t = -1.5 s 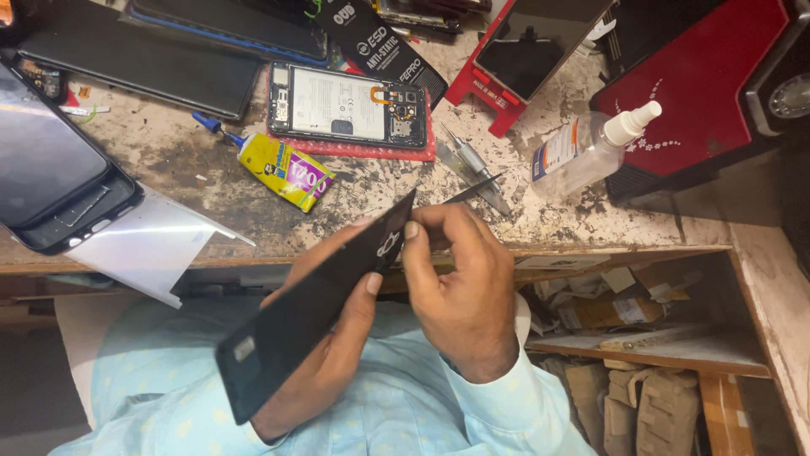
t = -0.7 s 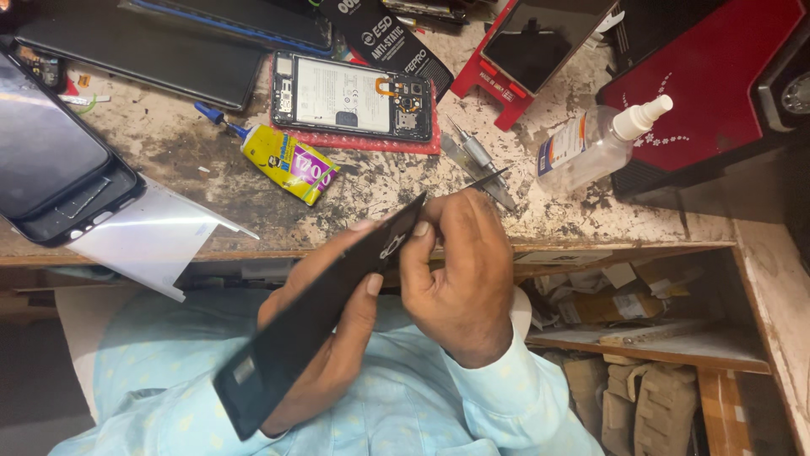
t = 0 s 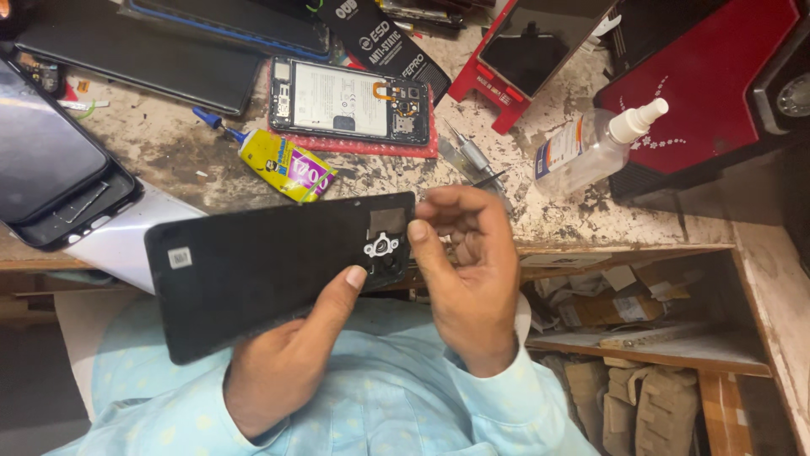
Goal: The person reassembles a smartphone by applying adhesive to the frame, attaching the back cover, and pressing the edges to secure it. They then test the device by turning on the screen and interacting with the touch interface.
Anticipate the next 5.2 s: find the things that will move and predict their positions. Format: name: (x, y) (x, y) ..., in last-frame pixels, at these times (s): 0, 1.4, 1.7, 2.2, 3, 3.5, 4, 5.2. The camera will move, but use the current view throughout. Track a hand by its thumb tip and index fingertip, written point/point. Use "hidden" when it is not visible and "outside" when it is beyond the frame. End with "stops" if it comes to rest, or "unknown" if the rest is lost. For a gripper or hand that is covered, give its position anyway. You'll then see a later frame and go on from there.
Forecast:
dark green phone back cover: (281, 272) (287, 267) (294, 239) (307, 248) (338, 261) (348, 264) (327, 287) (320, 341)
left hand: (354, 280)/(364, 262) (349, 292)/(360, 275) (350, 277)/(366, 276) (356, 294)/(365, 252) (339, 276)/(347, 242) (336, 276)/(349, 252) (325, 266)/(334, 230) (340, 307)/(363, 268)
right hand: (417, 227)/(437, 201) (494, 203)/(508, 206) (457, 222)/(453, 208) (405, 236)/(395, 209) (386, 239)/(387, 230) (394, 244)/(394, 239) (384, 259)/(385, 233) (460, 178)/(461, 174)

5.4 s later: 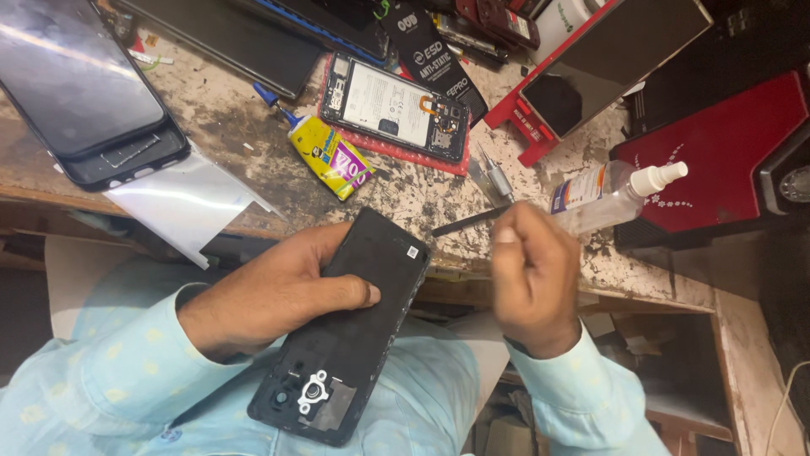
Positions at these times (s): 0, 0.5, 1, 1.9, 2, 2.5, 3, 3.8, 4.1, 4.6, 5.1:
dark green phone back cover: (344, 327) (391, 243) (519, 256) (597, 340) (597, 335) (589, 328) (475, 380) (538, 319) (529, 237) (407, 196) (398, 196)
smartphone body: (395, 109) (395, 109) (395, 109) (385, 122) (385, 120) (387, 82) (423, 129) (403, 132) (415, 180) (399, 196) (400, 198)
left hand: (370, 294)/(395, 270) (387, 235)/(391, 193) (443, 271)/(448, 255) (379, 154)/(404, 87) (377, 148)/(408, 84) (395, 123)/(415, 51) (444, 156)/(436, 87) (424, 152)/(418, 76) (348, 141)/(411, 116) (341, 176)/(392, 142) (332, 174)/(386, 141)
right hand: (505, 228)/(508, 244) (412, 313)/(419, 270) (517, 335)/(560, 251) (610, 397)/(613, 290) (609, 391)/(612, 284) (600, 380)/(612, 284) (546, 394)/(524, 285) (558, 349)/(558, 268) (489, 276)/(573, 193) (373, 235)/(410, 141) (366, 236)/(388, 144)

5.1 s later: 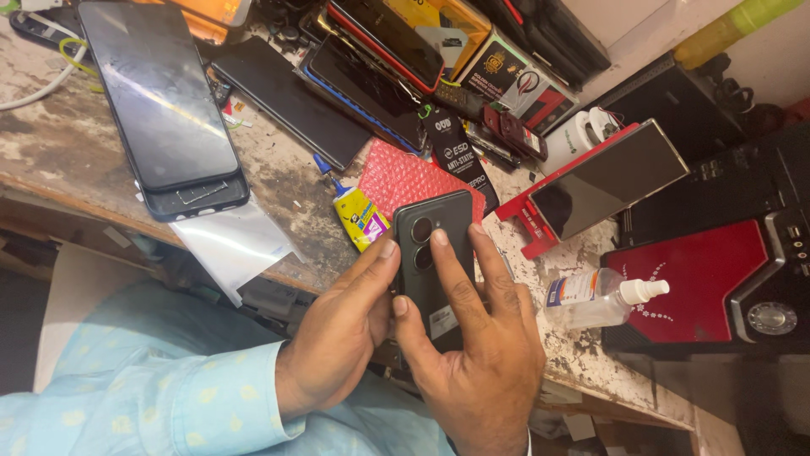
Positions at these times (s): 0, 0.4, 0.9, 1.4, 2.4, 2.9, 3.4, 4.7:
dark green phone back cover: (434, 276) (435, 279) (429, 283) (416, 283) (422, 327) (401, 312) (401, 275) (353, 244)
smartphone body: (430, 276) (435, 279) (429, 283) (416, 283) (422, 327) (401, 312) (401, 275) (353, 244)
left hand: (381, 248)/(427, 227) (379, 258)/(426, 237) (391, 271)/(431, 245) (377, 260)/(417, 239) (422, 326)/(430, 274) (408, 289)/(416, 252) (410, 261)/(413, 220) (388, 268)/(352, 193)
right hand: (401, 306)/(439, 235) (398, 312)/(435, 240) (392, 316)/(430, 242) (389, 326)/(446, 254) (486, 265)/(472, 262) (448, 290)/(450, 261) (432, 316)/(443, 294) (418, 329)/(414, 348)

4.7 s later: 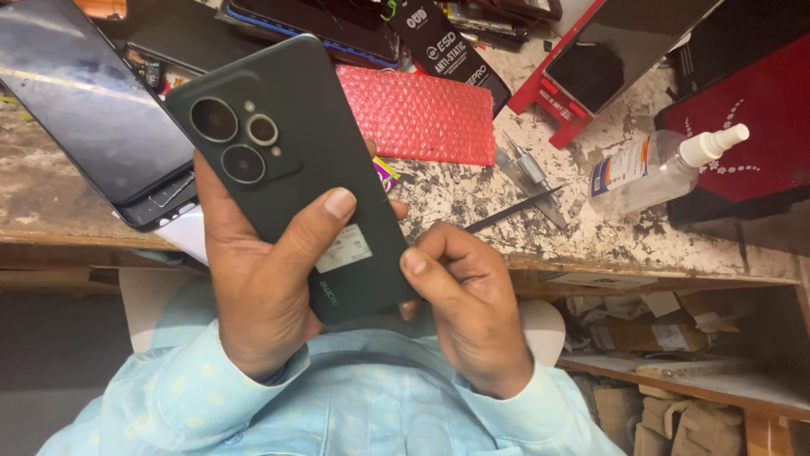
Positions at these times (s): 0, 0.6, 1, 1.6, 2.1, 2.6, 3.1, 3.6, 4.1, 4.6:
dark green phone back cover: (301, 184) (301, 210) (306, 219) (299, 215) (331, 187) (343, 186) (340, 194) (343, 204) (367, 232) (373, 235)
smartphone body: (301, 184) (301, 210) (306, 219) (299, 215) (331, 187) (341, 186) (332, 196) (335, 207) (361, 234) (366, 237)
left hand: (340, 199)/(268, 123) (342, 222)/(272, 148) (341, 235)/(275, 167) (334, 223)/(271, 154) (304, 160)/(405, 142) (324, 161)/(395, 151) (234, 157)/(377, 157) (271, 170)/(365, 176) (320, 197)/(397, 184) (327, 187)/(401, 182)
right hand: (415, 257)/(417, 277) (394, 248)/(415, 277) (390, 248)/(410, 276) (386, 251)/(395, 271) (415, 262)/(412, 238) (384, 276)/(421, 222) (361, 306)/(390, 216) (356, 306)/(377, 220) (352, 302)/(420, 170) (353, 294)/(423, 166)

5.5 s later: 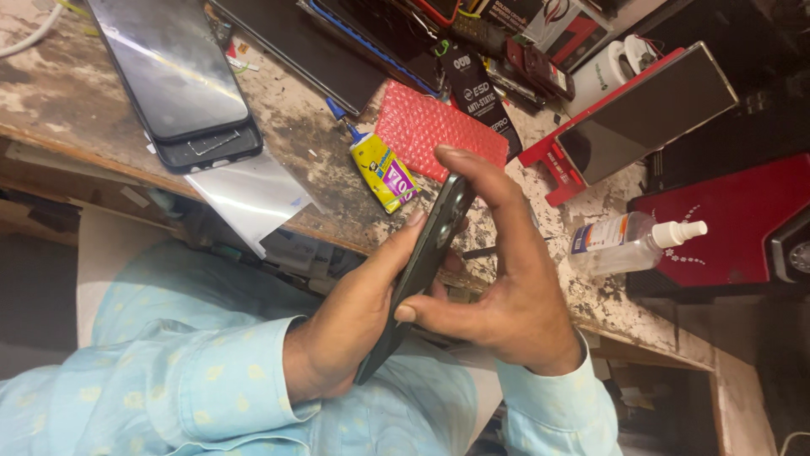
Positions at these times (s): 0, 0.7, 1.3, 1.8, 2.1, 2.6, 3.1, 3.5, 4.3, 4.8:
dark green phone back cover: (418, 272) (413, 284) (408, 283) (401, 284) (404, 273) (406, 266) (413, 249) (408, 253) (412, 256) (405, 264)
smartphone body: (413, 272) (408, 284) (403, 284) (397, 285) (400, 273) (403, 266) (417, 250) (412, 254) (416, 258) (411, 265)
left hand: (411, 218)/(462, 255) (406, 231)/(447, 274) (406, 231)/(443, 285) (402, 225)/(439, 272) (396, 230)/(435, 223) (394, 229)/(419, 206) (430, 273)/(441, 243) (434, 271)/(434, 219) (434, 274)/(449, 234) (423, 272)/(438, 288)
right hand: (407, 316)/(455, 164) (434, 246)/(452, 190) (441, 235)/(453, 190) (440, 235)/(445, 184) (435, 237)/(445, 184) (442, 224)/(449, 190) (462, 215)/(438, 197) (455, 218)/(439, 205) (455, 231)/(445, 209) (460, 234)/(444, 211)

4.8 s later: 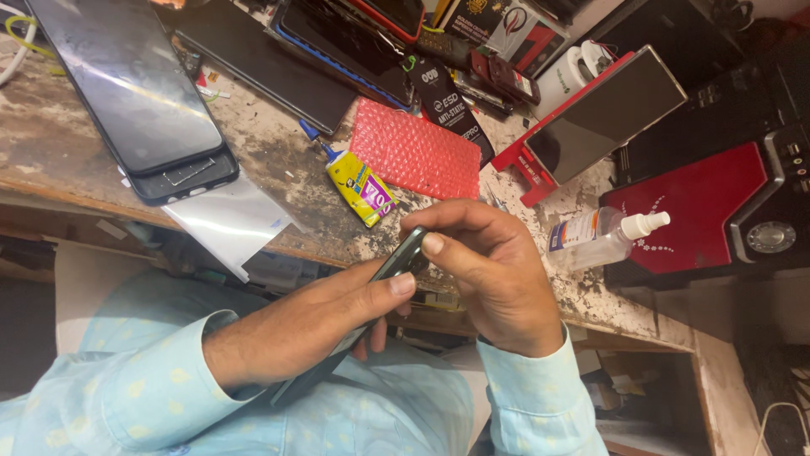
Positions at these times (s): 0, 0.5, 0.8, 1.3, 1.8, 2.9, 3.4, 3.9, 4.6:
dark green phone back cover: (383, 275) (383, 271) (383, 273) (384, 273) (354, 308) hidden hidden hidden hidden
smartphone body: (389, 275) (388, 273) (388, 275) (388, 274) (360, 309) (325, 244) (304, 245) (287, 236) (286, 244)
left hand: (400, 282)/(418, 295) (399, 285)/(410, 299) (402, 289)/(422, 281) (397, 296)/(417, 270) (355, 228)/(401, 305) (288, 192)/(362, 190) (178, 160)/(345, 174) (153, 146)/(320, 146) (190, 148)/(321, 159)
right hand: (433, 241)/(417, 220) (427, 244)/(413, 225) (429, 244)/(416, 226) (425, 245)/(412, 225) (413, 239)/(415, 206) (374, 288)/(368, 258) (358, 292)/(367, 260) (392, 294)/(377, 254) (270, 343)/(316, 231)

